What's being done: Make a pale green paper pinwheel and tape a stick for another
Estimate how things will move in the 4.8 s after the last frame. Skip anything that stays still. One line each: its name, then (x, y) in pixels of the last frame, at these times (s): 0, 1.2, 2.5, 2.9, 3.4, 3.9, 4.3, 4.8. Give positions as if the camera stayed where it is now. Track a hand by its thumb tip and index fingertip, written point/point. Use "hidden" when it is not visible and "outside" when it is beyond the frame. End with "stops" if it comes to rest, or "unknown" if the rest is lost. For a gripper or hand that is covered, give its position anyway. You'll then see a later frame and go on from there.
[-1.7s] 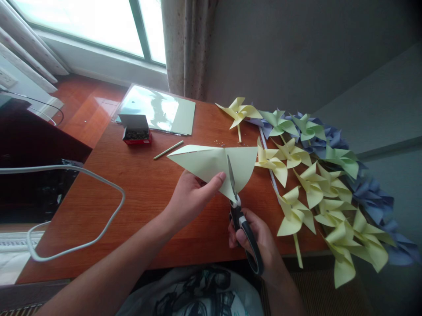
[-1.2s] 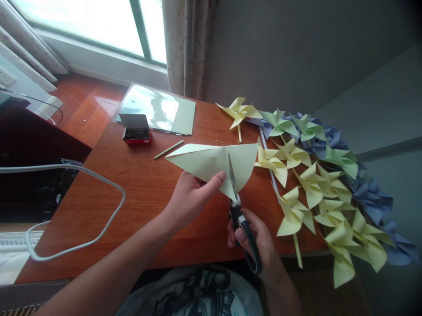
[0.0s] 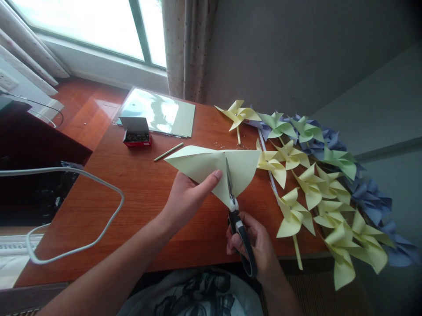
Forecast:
pale green creased paper square: (217, 166) (217, 165) (205, 157) (226, 191) (237, 176) (243, 159) (223, 137) (204, 131)
black and white scissors: (234, 209) (235, 208) (232, 220) (278, 187) (296, 182) (281, 183) (269, 185) (237, 217)
left hand: (223, 171)/(222, 168) (223, 171)/(223, 169) (206, 160)/(205, 153) (219, 179)/(218, 175) (204, 156)/(230, 172) (245, 196)/(242, 195) (228, 174)/(225, 177) (217, 165)/(212, 165)
right hand: (230, 238)/(232, 232) (233, 232)/(232, 231) (235, 263)/(233, 239) (281, 210)/(263, 207) (267, 198)/(271, 188) unknown

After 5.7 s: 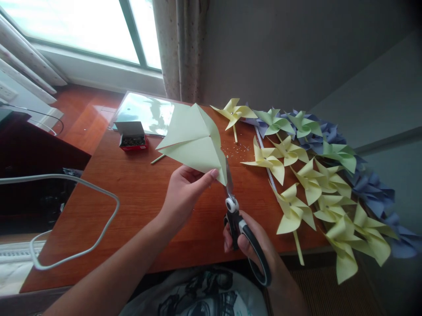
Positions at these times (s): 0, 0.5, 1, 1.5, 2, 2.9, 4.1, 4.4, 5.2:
pale green creased paper square: (200, 140) (196, 141) (212, 138) (210, 141) (203, 147) (201, 144) stops
black and white scissors: (232, 209) (231, 208) (239, 204) (234, 203) (229, 205) stops
right hand: (238, 236)/(228, 230) (236, 235)/(229, 231) (235, 226)/(234, 219) (231, 225)/(230, 222) (230, 229)/(226, 224) (232, 230)/(228, 227) stops

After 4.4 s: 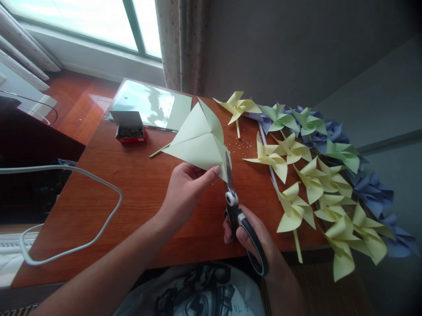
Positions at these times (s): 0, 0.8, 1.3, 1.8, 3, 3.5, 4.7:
right hand: (237, 228)/(230, 224) (236, 230)/(230, 224) (240, 234)/(233, 228) (240, 232)/(233, 228) (241, 237)/(233, 230) (239, 235)/(234, 230) (238, 232)/(233, 228)

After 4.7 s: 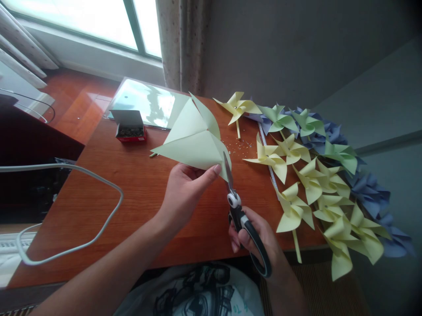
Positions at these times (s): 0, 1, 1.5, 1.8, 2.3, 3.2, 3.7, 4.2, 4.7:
pale green creased paper square: (197, 136) (200, 128) (200, 129) (197, 133) (203, 141) (203, 140) (207, 143) stops
left hand: (222, 168)/(220, 162) (222, 169)/(217, 166) (222, 170)/(217, 167) (216, 162)/(214, 160) (221, 168)/(218, 165) (221, 168)/(219, 168) (215, 162)/(213, 146) (219, 166)/(217, 153) (219, 167)/(221, 157)

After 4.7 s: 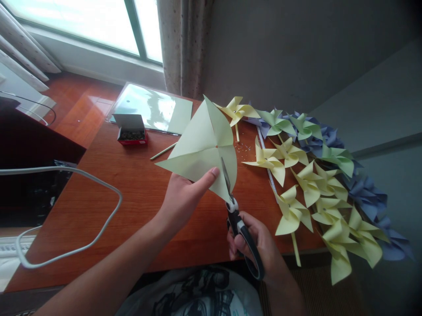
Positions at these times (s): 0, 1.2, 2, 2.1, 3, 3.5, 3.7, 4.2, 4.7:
left hand: (219, 170)/(220, 160) (219, 170)/(219, 164) (225, 173)/(222, 162) (223, 172)/(222, 162) (221, 170)/(219, 161) (226, 174)/(225, 167) (226, 175)/(226, 171) stops
right hand: (234, 237)/(233, 234) (240, 242)/(232, 235) (245, 239)/(235, 236) (246, 240)/(234, 236) (247, 243)/(234, 238) (245, 235)/(233, 234) (243, 236)/(233, 232) (240, 231)/(231, 229) (239, 231)/(230, 230)

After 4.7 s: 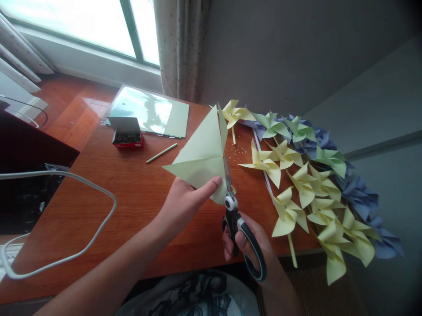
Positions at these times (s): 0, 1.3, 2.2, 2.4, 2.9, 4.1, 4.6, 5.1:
pale green creased paper square: (207, 157) (208, 159) (209, 157) (209, 157) (205, 158) (233, 185) (232, 174) (212, 157)
black and white scissors: (231, 206) (233, 207) (232, 206) (232, 206) (231, 209) (287, 183) (279, 181) (261, 192)
left hand: (223, 177)/(222, 175) (223, 179)/(222, 180) (221, 179)/(221, 178) (221, 179)/(221, 181) (218, 176)/(218, 167) (207, 159)/(229, 174) (241, 199)/(241, 192) (220, 174)/(215, 186)
right hand: (236, 235)/(227, 233) (233, 233)/(228, 230) (231, 231)/(226, 232) (229, 231)/(227, 231) (238, 241)/(225, 234) (256, 198)/(262, 188) (247, 187)/(259, 190) (245, 212)/(247, 210)

